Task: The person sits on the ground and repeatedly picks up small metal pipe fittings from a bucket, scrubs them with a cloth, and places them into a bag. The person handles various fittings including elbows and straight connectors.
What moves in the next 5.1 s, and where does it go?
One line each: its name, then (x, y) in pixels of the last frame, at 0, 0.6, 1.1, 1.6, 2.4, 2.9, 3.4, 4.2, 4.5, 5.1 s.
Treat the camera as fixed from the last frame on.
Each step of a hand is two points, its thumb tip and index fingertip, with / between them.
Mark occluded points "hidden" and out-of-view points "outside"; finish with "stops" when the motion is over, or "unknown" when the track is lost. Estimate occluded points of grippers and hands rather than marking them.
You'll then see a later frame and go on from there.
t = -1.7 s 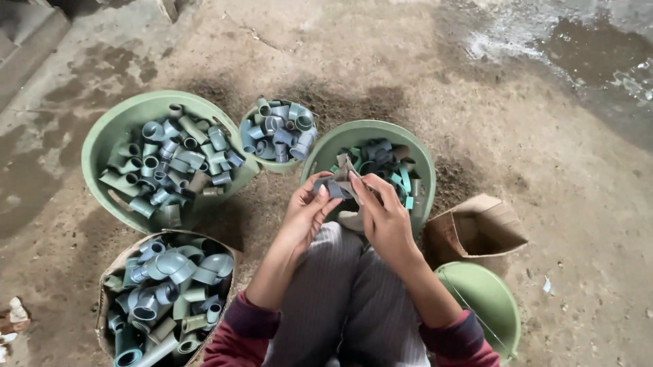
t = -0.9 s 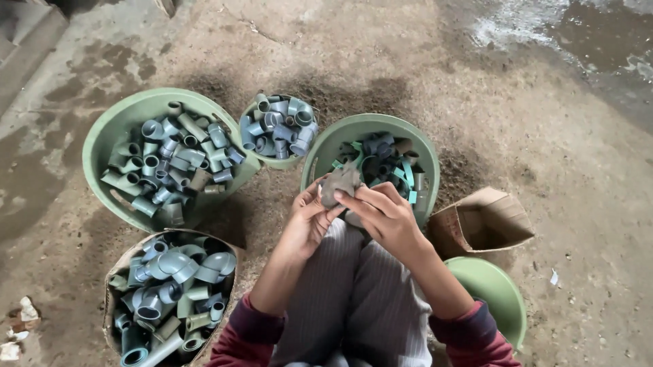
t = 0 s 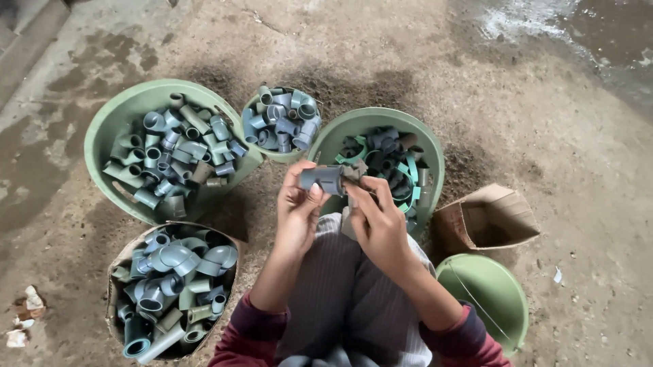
grey straight pipe connector: (321, 180) (332, 191) (313, 193) (318, 195) (326, 200) (328, 200) (329, 208) (396, 183) (386, 177) (364, 194)
grey-brown cloth: (353, 189) (356, 209) (376, 209) (330, 218) (341, 191) (358, 198) (353, 199) (349, 206) (374, 192) (362, 210)
left hand: (314, 181)/(312, 164) (334, 196)/(317, 161) (290, 178)/(310, 152) (291, 194)/(349, 163) (323, 194)/(316, 145) (305, 196)/(326, 166) (299, 193)/(342, 149) (326, 194)/(336, 190) (372, 207)/(375, 176) (349, 182)/(349, 194)
right hand: (361, 201)/(346, 187) (347, 208)/(355, 206) (405, 194)/(391, 181) (352, 241)/(323, 230) (347, 218)/(344, 188) (338, 223)/(339, 203) (355, 218)/(353, 199) (395, 197)/(415, 167) (380, 203)/(397, 175) (375, 215)/(386, 184)

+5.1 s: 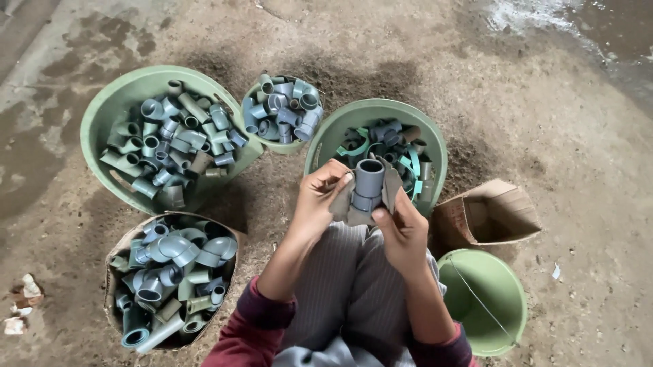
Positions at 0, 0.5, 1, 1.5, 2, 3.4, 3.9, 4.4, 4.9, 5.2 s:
grey straight pipe connector: (367, 186) (368, 174) (378, 196) (374, 190) (365, 192) (350, 202) (341, 199) (338, 197) (335, 203) (338, 197)
grey-brown cloth: (365, 202) (376, 197) (353, 219) (384, 210) (377, 215) (370, 208) (356, 214) (352, 216) (361, 212) (359, 208)
left hand: (352, 174)/(352, 186) (358, 188)/(369, 172) (359, 187)/(359, 194) (365, 199)/(380, 176) (359, 201)/(372, 183) (320, 184)/(354, 180) (309, 188)/(338, 183) (312, 185)/(337, 186) (318, 188)/(342, 194) (319, 179)/(343, 186)
right hand: (378, 208)/(389, 176) (379, 218)/(363, 200) (395, 230)/(396, 189) (398, 218)/(393, 207) (405, 218)/(389, 216) (382, 215)/(371, 208) (370, 226)/(350, 224) (361, 222)/(345, 226) (381, 202)/(370, 200) (352, 213)/(354, 204)

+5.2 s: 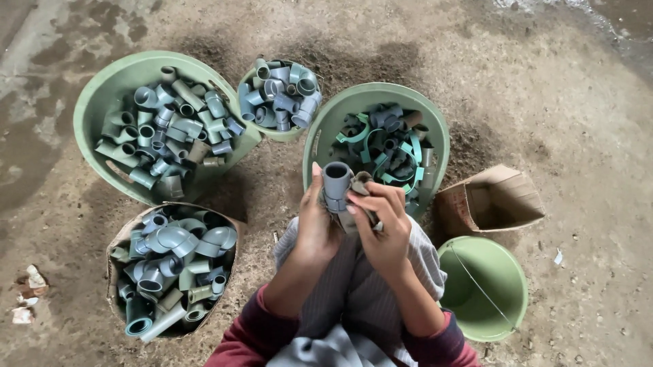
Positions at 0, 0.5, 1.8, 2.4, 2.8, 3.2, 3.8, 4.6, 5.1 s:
grey straight pipe connector: (337, 188) (341, 184) (335, 212) (355, 198) (341, 200) (339, 197) (326, 202) (340, 204) (345, 221)
grey-brown cloth: (358, 199) (370, 193) (378, 214) (374, 214) (384, 216) (367, 207) (357, 199) (355, 212) (395, 198)
left hand: (317, 169)/(341, 176) (356, 193)/(331, 163) (322, 208)/(354, 180) (331, 203)/(349, 184) (323, 201)/(343, 174) (323, 204)/(345, 175) (300, 192)/(341, 169) (323, 219)/(361, 177) (361, 257)/(359, 200)
right hand: (351, 205)/(353, 195) (380, 194)/(379, 190) (408, 215)/(388, 215) (381, 227)/(375, 221) (410, 212)/(409, 208) (368, 223)/(352, 225) (351, 223)/(343, 209) (360, 236)/(353, 221) (428, 204)/(422, 180)

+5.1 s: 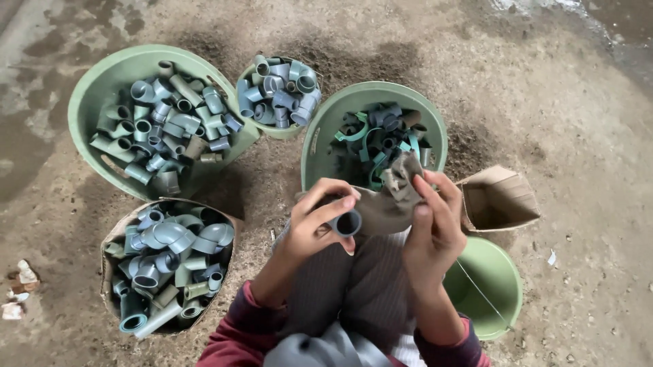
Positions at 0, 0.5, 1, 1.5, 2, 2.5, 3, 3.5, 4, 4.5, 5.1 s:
grey straight pipe connector: (344, 219) (345, 207) (358, 194) (348, 197) (354, 215) (299, 197) (191, 235) (131, 267) (109, 279) stops
grey-brown cloth: (393, 196) (365, 215) (352, 224) (383, 208) (357, 193) (333, 193) (241, 233) (155, 253) (357, 153) (372, 184) (415, 135)
left hand: (359, 254)/(358, 198) (328, 219)/(330, 163) (353, 187)/(341, 173) (334, 208)/(342, 194) (339, 227)/(349, 208) (300, 212)/(283, 193) (200, 253)/(172, 244) (135, 279)/(121, 277) (287, 181)/(288, 175) (369, 162)/(366, 163) (374, 136)/(368, 115)
right hand: (426, 201)/(420, 178) (359, 215)/(377, 174) (371, 210)/(391, 168) (420, 179)/(407, 165) (371, 187)/(360, 201) (330, 220)/(327, 170) (241, 219)/(197, 206) (125, 262)/(135, 245) (350, 126)/(355, 123) (369, 169)/(370, 164) (440, 130)/(438, 119)

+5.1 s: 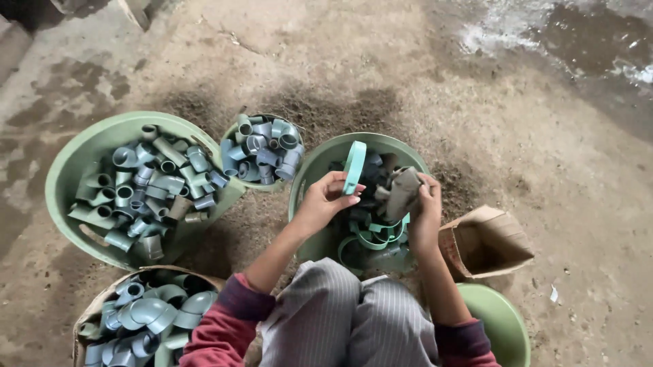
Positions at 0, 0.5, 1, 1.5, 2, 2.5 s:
grey-brown cloth: (402, 193) (363, 232) (367, 211) (385, 228) (419, 221) (384, 258)
teal plastic pipe clamp: (354, 168) (395, 211) (371, 254) (349, 254) (319, 230) (335, 252)
left hand: (362, 200)/(355, 179) (368, 276)/(364, 265) (365, 297)/(368, 277) (343, 307)/(354, 285) (292, 282)/(306, 258) (299, 292)/(318, 236)
right hand: (426, 188)/(423, 177) (371, 265)/(356, 242) (397, 206)/(378, 205) (374, 225)/(392, 220) (411, 225)/(399, 211) (382, 253)/(391, 239)

